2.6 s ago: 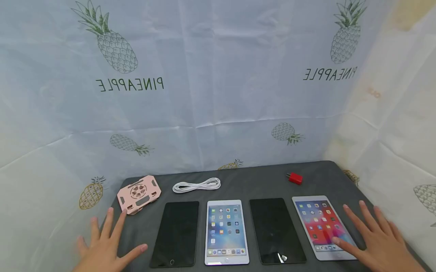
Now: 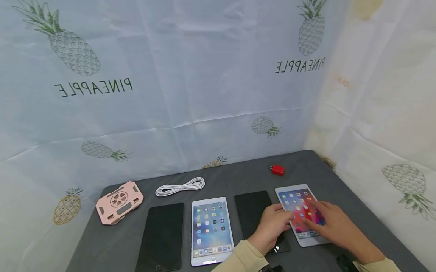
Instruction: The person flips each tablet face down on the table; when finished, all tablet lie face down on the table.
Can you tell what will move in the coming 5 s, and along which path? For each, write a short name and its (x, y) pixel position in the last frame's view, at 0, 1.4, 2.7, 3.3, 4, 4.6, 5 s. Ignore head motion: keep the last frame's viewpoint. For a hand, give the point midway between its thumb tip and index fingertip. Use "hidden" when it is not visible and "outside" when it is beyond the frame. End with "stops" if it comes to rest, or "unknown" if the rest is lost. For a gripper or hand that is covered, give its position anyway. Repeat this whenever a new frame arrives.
gold tablet with white bezel and red wallpaper: (303, 215) (302, 211) (308, 209) (321, 200) (320, 205) (316, 206) (312, 210)
left hand: (293, 213) (291, 207) (295, 205) (294, 205) (300, 211) (299, 212) (297, 217)
right hand: (309, 214) (299, 211) (301, 210) (322, 197) (334, 194) (334, 197) (332, 205)

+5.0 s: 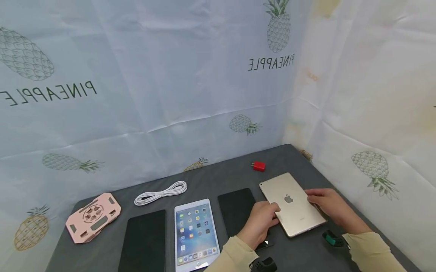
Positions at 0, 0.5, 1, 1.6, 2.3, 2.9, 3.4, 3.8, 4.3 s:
left hand: (278, 211) (280, 212) (279, 209) (285, 211) (285, 210) (240, 204) (224, 210) (226, 213) (228, 214)
right hand: (310, 196) (307, 200) (307, 201) (305, 200) (303, 202) (260, 194) (250, 205) (250, 209) (250, 210)

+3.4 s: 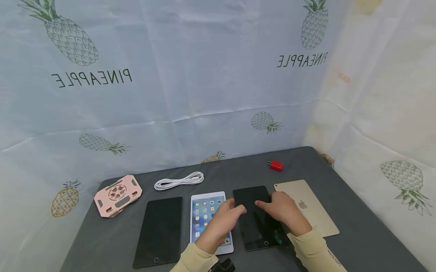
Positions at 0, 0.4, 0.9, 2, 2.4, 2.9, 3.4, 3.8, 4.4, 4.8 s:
right hand: (265, 203) (265, 206) (264, 208) (264, 209) (262, 210) (259, 207) (251, 207) (245, 211) stops

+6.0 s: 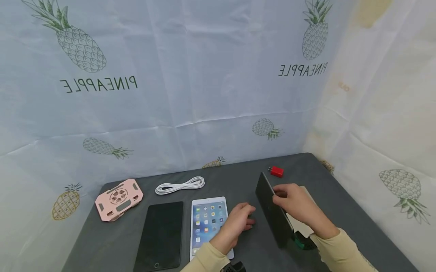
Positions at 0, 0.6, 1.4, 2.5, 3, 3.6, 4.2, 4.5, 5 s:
black tablet with gray back: (274, 211) (271, 211) (262, 216) (259, 222) stops
left hand: (252, 209) (248, 208) (246, 216) (250, 218) (237, 217) (189, 215) (191, 219) stops
right hand: (272, 197) (279, 197) (274, 206) (272, 218) (262, 210) (219, 218) stops

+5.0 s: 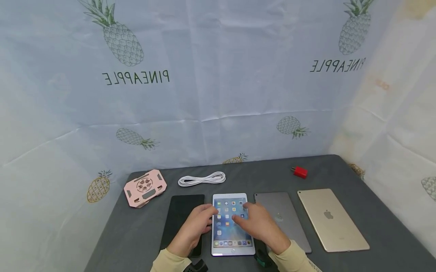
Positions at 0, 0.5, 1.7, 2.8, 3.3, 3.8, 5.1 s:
gold tablet with white bezel and blue wallpaper: (232, 223) (231, 221) (232, 218) (244, 212) (253, 212) (259, 210) (236, 221)
left hand: (215, 211) (212, 211) (213, 205) (233, 193) (240, 200) (234, 209) (220, 212)
right hand: (238, 216) (238, 215) (236, 212) (237, 203) (249, 199) (263, 198) (250, 214)

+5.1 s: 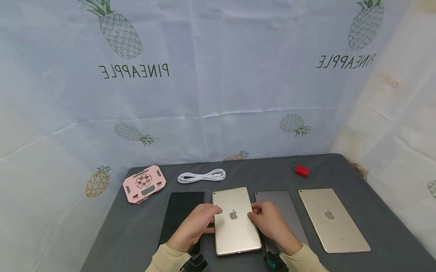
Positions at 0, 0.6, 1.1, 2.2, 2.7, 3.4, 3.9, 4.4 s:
left hand: (220, 211) (219, 211) (221, 211) (222, 213) (218, 211) (160, 206) (164, 209) (164, 210)
right hand: (250, 214) (247, 218) (245, 223) (245, 225) (241, 216) (192, 212) (191, 215) (191, 216)

